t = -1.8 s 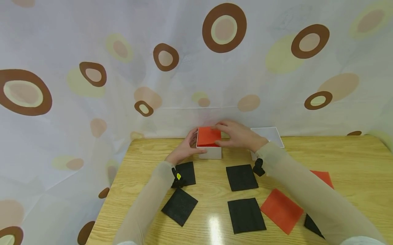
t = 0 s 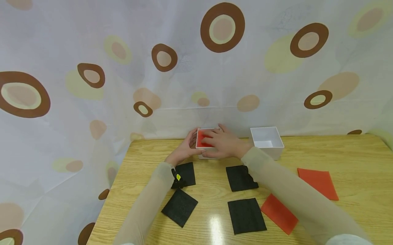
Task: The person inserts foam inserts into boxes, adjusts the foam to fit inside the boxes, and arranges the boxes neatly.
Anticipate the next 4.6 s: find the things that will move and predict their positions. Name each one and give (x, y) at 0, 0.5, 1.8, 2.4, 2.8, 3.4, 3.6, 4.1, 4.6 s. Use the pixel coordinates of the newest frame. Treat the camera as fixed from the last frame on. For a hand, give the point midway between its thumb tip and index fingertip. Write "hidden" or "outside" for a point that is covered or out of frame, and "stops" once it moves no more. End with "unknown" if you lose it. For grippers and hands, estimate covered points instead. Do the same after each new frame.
right hand: (206, 147) (206, 148) (218, 150) (239, 157) (254, 167) (271, 184) (273, 190) (277, 199) (278, 205)

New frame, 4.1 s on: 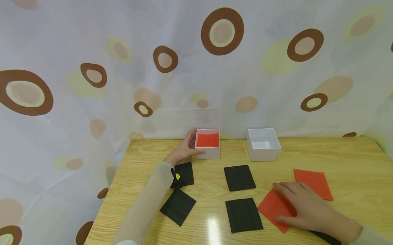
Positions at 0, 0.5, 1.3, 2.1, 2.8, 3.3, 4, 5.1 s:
red foam square: (279, 210) (279, 210) (278, 206) (277, 204) (276, 199) (273, 191) (258, 174) (221, 142)
right hand: (274, 199) (274, 204) (279, 206) (281, 205) (281, 198) (279, 191) (265, 174) (231, 142)

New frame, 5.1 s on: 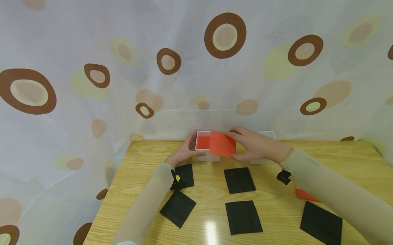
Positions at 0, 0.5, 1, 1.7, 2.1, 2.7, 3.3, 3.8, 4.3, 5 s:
red foam square: (222, 144) (211, 139) (209, 139) stops
right hand: (232, 144) (220, 139) (217, 141) (212, 143) (210, 147) (212, 149) (217, 150) (221, 151) (221, 150) (247, 153)

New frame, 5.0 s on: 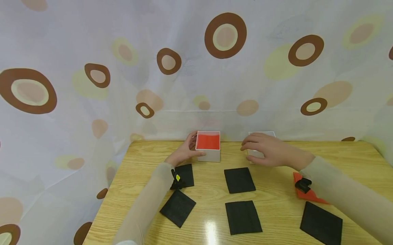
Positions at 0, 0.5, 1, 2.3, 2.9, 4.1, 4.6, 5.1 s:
red foam square: (309, 190) (309, 190) (309, 190) (312, 187) (312, 185) (294, 176) (276, 168) (250, 158)
right hand: (247, 153) (273, 161) (297, 174) (317, 189) (317, 186) (301, 176) (286, 166) (262, 155)

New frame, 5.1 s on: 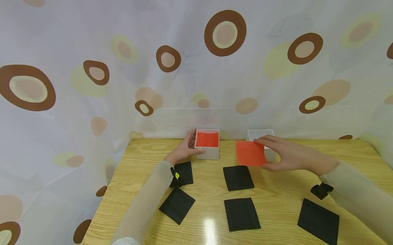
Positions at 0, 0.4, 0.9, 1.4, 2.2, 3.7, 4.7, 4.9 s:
red foam square: (251, 154) (236, 145) (219, 138) (210, 135) (208, 138) stops
right hand: (261, 153) (245, 144) (229, 136) (218, 136) (215, 140) (208, 150) stops

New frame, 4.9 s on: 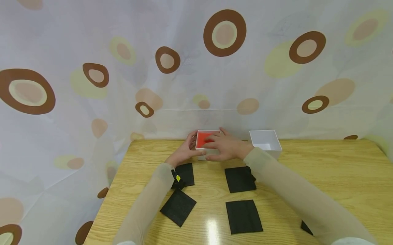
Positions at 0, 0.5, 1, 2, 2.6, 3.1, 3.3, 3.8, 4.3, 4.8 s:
left hand: (206, 139) (206, 139) (206, 140) (205, 140) (206, 140) (204, 140) (199, 142) (186, 160) (180, 170) (180, 172)
right hand: (208, 152) (222, 146) (251, 141) (273, 140) (272, 144) stops

